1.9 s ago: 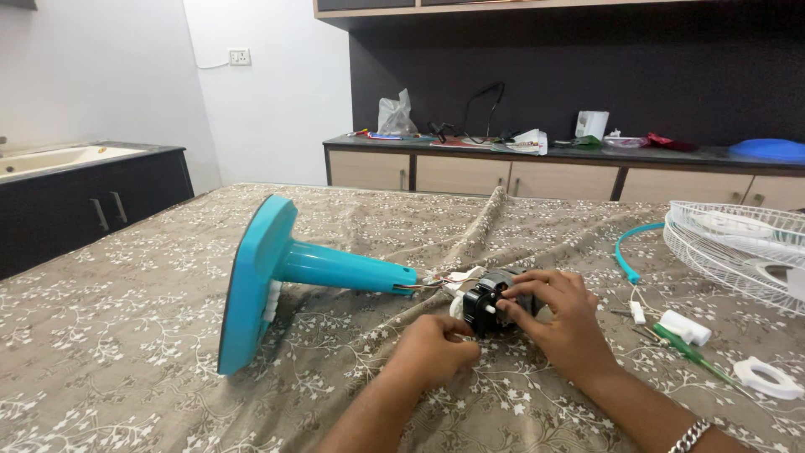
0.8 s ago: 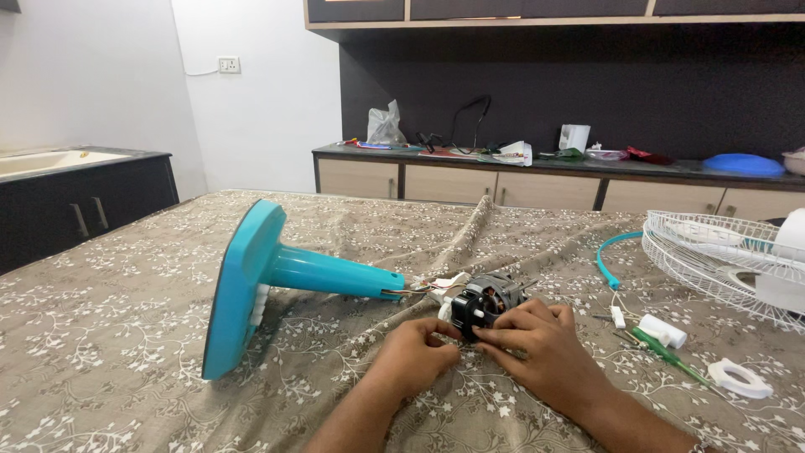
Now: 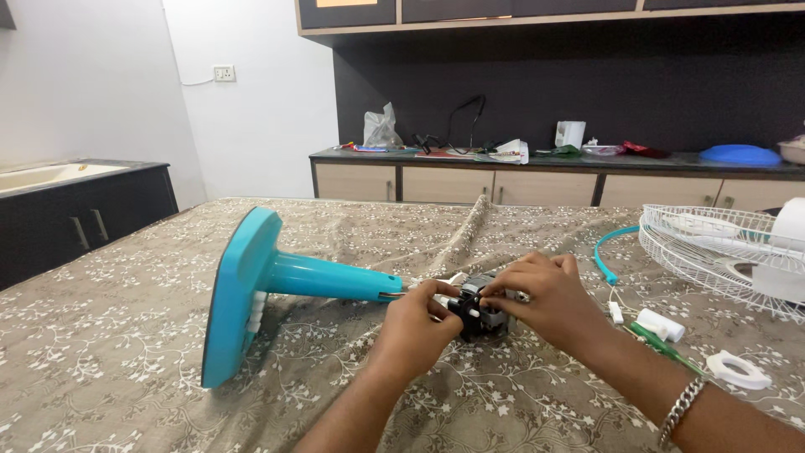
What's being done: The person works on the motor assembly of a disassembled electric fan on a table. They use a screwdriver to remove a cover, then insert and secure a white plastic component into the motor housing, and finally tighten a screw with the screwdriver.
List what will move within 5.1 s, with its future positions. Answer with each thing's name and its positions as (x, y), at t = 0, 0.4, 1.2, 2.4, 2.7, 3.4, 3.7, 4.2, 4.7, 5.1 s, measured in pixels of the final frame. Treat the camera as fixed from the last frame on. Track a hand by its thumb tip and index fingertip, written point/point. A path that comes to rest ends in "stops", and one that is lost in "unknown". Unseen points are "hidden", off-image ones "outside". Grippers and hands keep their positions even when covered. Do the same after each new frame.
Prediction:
left hand: (454, 322)/(456, 296) (451, 320)/(461, 290) (441, 319)/(450, 298) (453, 327)/(464, 307) (448, 309)/(445, 287) (504, 294)/(497, 243) (502, 324)/(486, 266) (470, 345)/(468, 288) stops
right hand: (490, 306)/(486, 295) (482, 305)/(483, 294) (476, 313)/(481, 298) (481, 306)/(476, 292) (485, 305)/(480, 290) (524, 285)/(514, 301) (582, 271)/(578, 280) (651, 298)/(658, 300) (619, 282)/(628, 281) (649, 341)/(672, 325)

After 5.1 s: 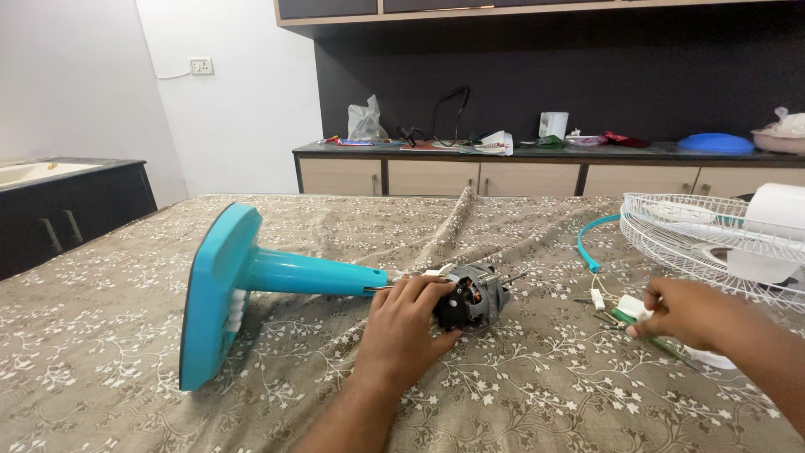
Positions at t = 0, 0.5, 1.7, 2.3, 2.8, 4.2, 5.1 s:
green-handled screwdriver: (643, 331) (641, 317) (488, 290) (489, 290) (489, 290) (482, 289) (505, 295)
left hand: (456, 337)/(450, 285) (459, 339)/(449, 286) (451, 336)/(444, 287) (458, 342)/(444, 290) (456, 338)/(446, 288) (446, 313)/(445, 280) (454, 311)/(448, 281)
right hand: (631, 331)/(654, 315) (653, 328)/(659, 330) (466, 293)/(467, 283) (467, 292)/(467, 296) (467, 293)/(466, 295) (462, 292)/(467, 299) (490, 298)/(485, 288)

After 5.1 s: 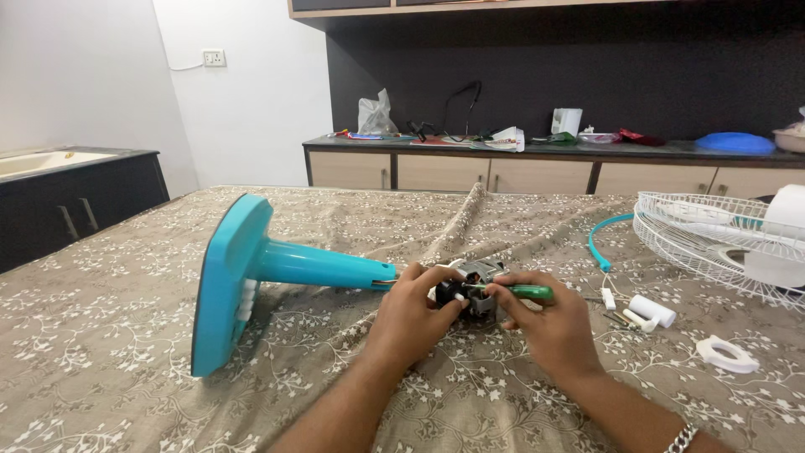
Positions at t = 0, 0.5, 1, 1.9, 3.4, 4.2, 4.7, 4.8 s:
green-handled screwdriver: (516, 291) (511, 295) (499, 294) (487, 295) (500, 307) (503, 294) stops
right hand: (500, 294)/(494, 284) (495, 300)/(492, 286) (501, 304)/(499, 264) (497, 313)/(484, 274) (492, 320)/(481, 296) (506, 303)/(503, 289) (501, 309)/(501, 292) (500, 308)/(499, 287)

